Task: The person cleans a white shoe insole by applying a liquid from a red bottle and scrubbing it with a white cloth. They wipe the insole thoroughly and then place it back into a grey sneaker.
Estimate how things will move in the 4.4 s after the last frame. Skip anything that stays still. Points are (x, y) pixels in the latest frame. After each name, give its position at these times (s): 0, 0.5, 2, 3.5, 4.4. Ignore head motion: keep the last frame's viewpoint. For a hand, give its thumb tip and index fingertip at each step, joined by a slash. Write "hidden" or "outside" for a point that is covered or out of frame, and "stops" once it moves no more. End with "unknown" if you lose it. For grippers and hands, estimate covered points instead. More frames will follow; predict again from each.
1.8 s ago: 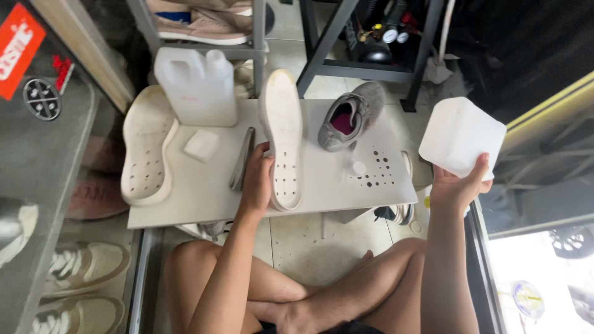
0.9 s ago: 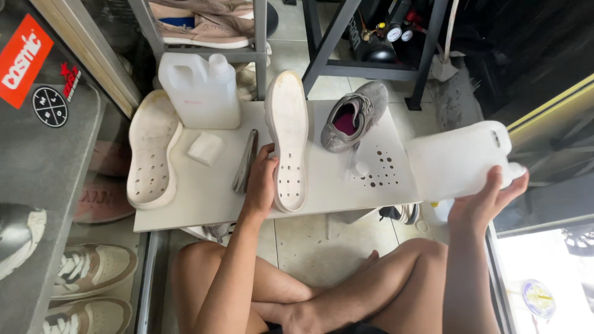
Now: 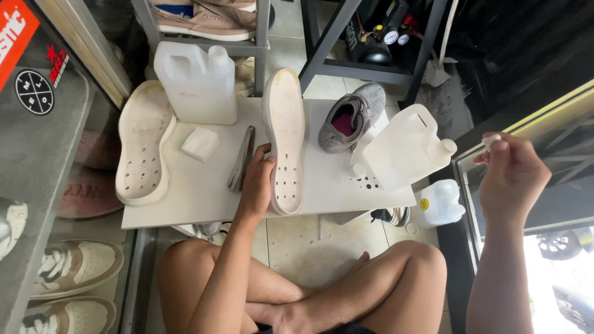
small white cotton wad: (491, 141) (399, 174) (300, 137) (279, 178) (280, 178)
red screwdriver: hidden hidden hidden (464, 268) (355, 188)
left hand: (272, 161)/(282, 151) (273, 159)/(282, 149) (280, 157)/(289, 154) (276, 154)/(283, 148) (267, 153)/(263, 146)
right hand: (502, 139)/(489, 143) (408, 170)/(395, 176) (303, 136)/(303, 138) (277, 177)/(280, 174) (356, 199)/(360, 185)

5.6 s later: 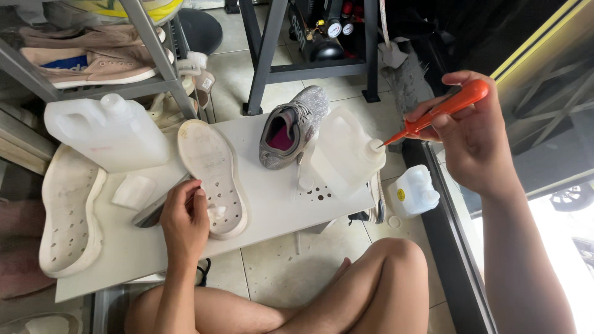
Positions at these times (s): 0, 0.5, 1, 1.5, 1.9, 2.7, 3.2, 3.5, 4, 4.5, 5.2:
red screwdriver: (438, 112) (426, 112) (434, 100) (440, 127) (429, 139) (434, 137) (387, 199) (427, 179) (432, 136) (429, 167) (435, 152)
left hand: (197, 194)/(199, 184) (199, 193)/(199, 182) (218, 172)/(217, 162) (384, 151)/(372, 137) (381, 150)/(371, 138) (379, 150)/(371, 137) (379, 153)/(372, 139) (379, 156)/(376, 121) (379, 155)/(381, 143) (379, 153)/(385, 141) (374, 154)/(383, 145)
right hand: (439, 115)/(446, 88) (418, 119)/(430, 99) (428, 95)/(435, 84) (417, 117)/(438, 92) (403, 121)/(406, 140) (410, 143)/(426, 119) (375, 192)/(375, 194) (405, 173)/(413, 173) (414, 144)/(422, 119) (407, 168)/(425, 157) (425, 143)/(435, 148)

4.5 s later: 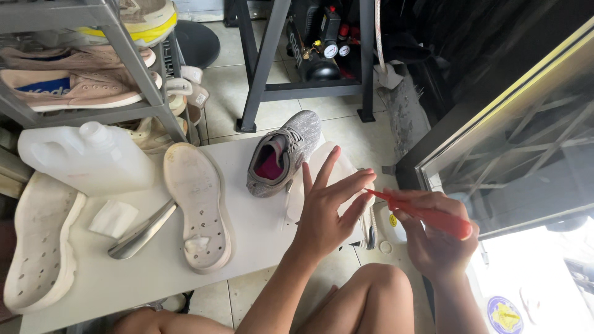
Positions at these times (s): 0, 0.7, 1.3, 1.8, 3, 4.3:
red screwdriver: (420, 212) (427, 193) (405, 171) (407, 163) (415, 168) (421, 164)
right hand: (398, 211)/(416, 202) (416, 183)/(427, 188) (387, 183)/(396, 174) (394, 173)/(394, 170) (399, 174)/(405, 156) (407, 171)/(414, 163)

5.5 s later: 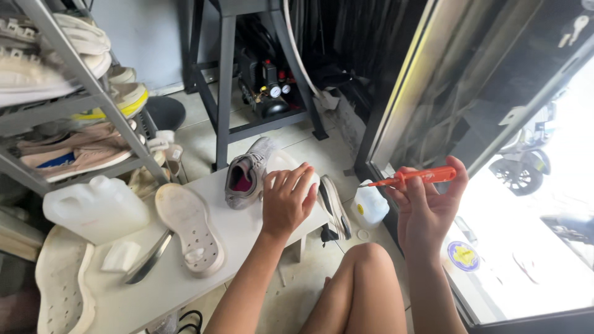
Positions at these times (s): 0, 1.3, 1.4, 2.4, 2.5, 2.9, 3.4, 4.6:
white plastic jug: (283, 172) (287, 190) (292, 174) (293, 179) stops
red screwdriver: (411, 177) hidden hidden (265, 228) (265, 234) (275, 278) hidden (364, 281)
left hand: (316, 183)/(313, 169) (309, 177)/(305, 173) (316, 173)/(311, 171) (200, 242)/(195, 228) (196, 246)/(186, 231) (198, 245)/(185, 227) (198, 244)/(189, 233) (207, 244)/(193, 225)

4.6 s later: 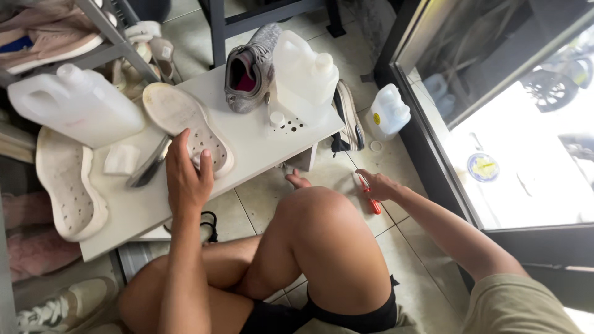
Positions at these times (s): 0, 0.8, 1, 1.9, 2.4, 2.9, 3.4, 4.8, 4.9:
white plastic jug: (304, 74) (304, 74) (304, 74) (304, 74) (304, 74) (304, 74) (313, 70) (287, 75) (287, 75)
small white cotton wad: (197, 158) (197, 158) (197, 158) (333, 54) (372, 47) (325, 54) (336, 58) (301, 56) (303, 62)
left hand: (207, 149)/(190, 128) (185, 153)/(171, 134) (168, 154)/(166, 137) (191, 152)/(189, 141) (191, 152)/(191, 140) (190, 150)/(190, 139) (192, 151)/(190, 140) (184, 155)/(183, 156) (183, 156)/(181, 156)
right hand: (364, 192)/(357, 175) (345, 139)/(341, 153) (226, 151)/(222, 148) (338, 59)/(330, 46) (374, 39)/(368, 46) (330, 56)/(328, 55) (305, 98)/(338, 57) (301, 62)/(300, 53) (309, 65)/(305, 56)

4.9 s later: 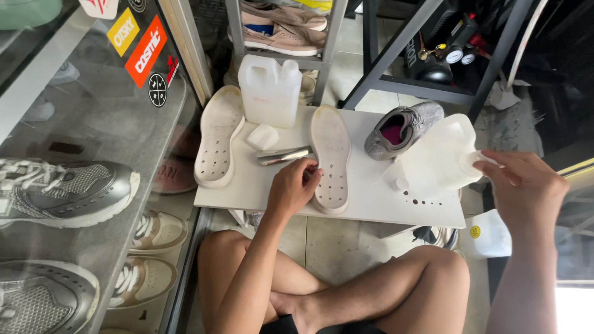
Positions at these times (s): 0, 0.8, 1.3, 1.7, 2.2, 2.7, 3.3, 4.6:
white perforated shoe sole: (330, 159) (321, 149) (328, 158) (336, 159) (336, 159) (331, 162) (327, 160) (327, 158)
small white cotton wad: (478, 156) (322, 155) (328, 147) hidden hidden hidden hidden (313, 158)
metal shoehorn: (284, 156) (284, 156) (284, 156) (303, 151) (278, 144) (270, 156) stops
left hand: (319, 172)/(315, 171) (338, 209)/(304, 158) (330, 211)/(307, 158) (307, 165)/(312, 148) (284, 157)/(282, 145) (333, 207)/(314, 164) (318, 206)/(306, 163) (317, 201)/(304, 163)
right hand: (485, 163)/(488, 154) (324, 157)/(322, 151) (330, 149)/(327, 150) (321, 185)/(320, 182) (321, 190)/(319, 186) (333, 127)/(334, 126) (321, 142)/(321, 142) (318, 155)/(319, 156)

